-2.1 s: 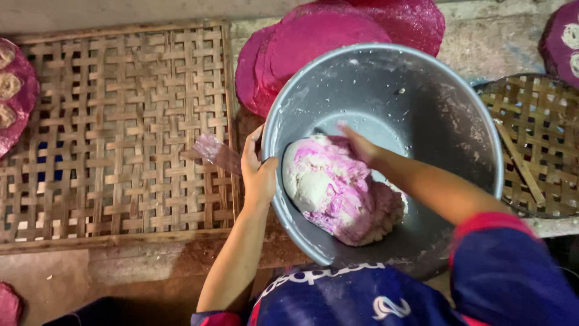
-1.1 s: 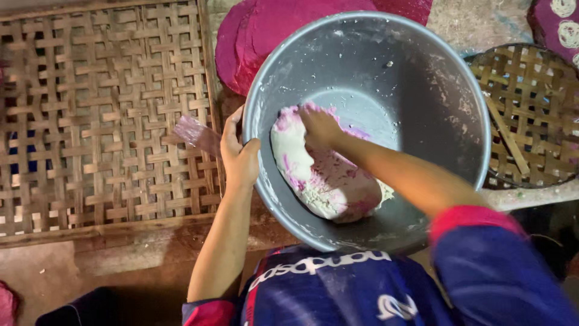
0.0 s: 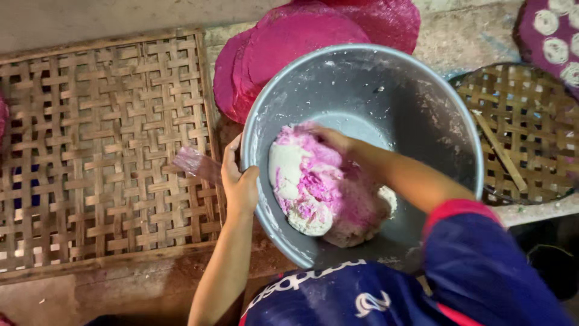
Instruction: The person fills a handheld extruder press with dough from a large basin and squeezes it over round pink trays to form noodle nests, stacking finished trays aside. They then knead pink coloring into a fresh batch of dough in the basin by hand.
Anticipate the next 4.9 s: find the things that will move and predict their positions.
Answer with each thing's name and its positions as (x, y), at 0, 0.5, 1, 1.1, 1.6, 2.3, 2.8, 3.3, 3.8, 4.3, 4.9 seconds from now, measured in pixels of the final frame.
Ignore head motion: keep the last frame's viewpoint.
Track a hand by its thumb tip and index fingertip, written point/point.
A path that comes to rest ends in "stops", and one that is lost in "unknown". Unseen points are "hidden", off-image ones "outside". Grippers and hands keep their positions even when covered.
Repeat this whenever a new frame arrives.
pink and white dough: (327, 187) (337, 203) (325, 185) (330, 185) (328, 180) (324, 195) (337, 203) (332, 188) (327, 181) (327, 186) (341, 202)
right hand: (304, 121)/(287, 139) (340, 242)/(333, 189) (296, 182)/(293, 161) (315, 229)/(308, 201) (320, 208)/(305, 187) (278, 172)/(267, 168) (318, 221)/(307, 178) (344, 242)/(315, 208) (323, 208)/(309, 189) (280, 135)/(272, 145) (321, 211)/(326, 155)

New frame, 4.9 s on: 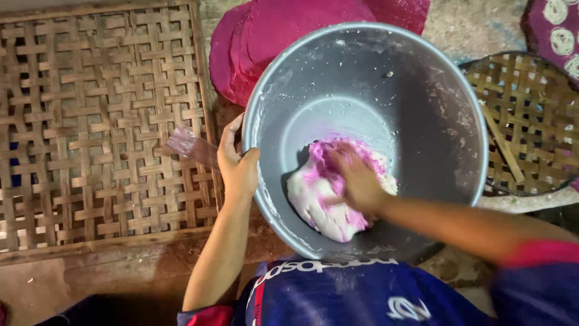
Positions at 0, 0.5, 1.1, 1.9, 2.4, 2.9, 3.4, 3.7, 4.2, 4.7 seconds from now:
pink and white dough: (338, 189) (333, 173) (325, 168) (337, 179) (333, 169) (326, 170) (328, 175) (326, 180) (320, 153) (319, 157)
right hand: (319, 198)/(326, 141) (320, 228)/(303, 181) (323, 198)/(302, 162) (358, 209)/(350, 182) (307, 143)/(311, 123) (297, 179)/(297, 172) (373, 152)/(376, 165) (366, 185)/(354, 198) (342, 161)/(327, 151) (308, 190)/(297, 175)

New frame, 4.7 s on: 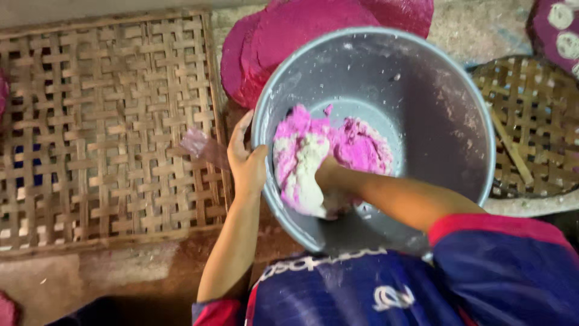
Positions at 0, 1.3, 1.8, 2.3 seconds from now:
pink and white dough: (326, 161) (346, 189) (331, 172) (331, 171)
left hand: (263, 147)/(254, 112) (264, 147)/(256, 111) (269, 155)/(254, 119) (270, 170)/(258, 129)
right hand: (315, 194)/(303, 179) (368, 228)/(346, 199) (327, 191)/(303, 175) (283, 121)/(276, 146)

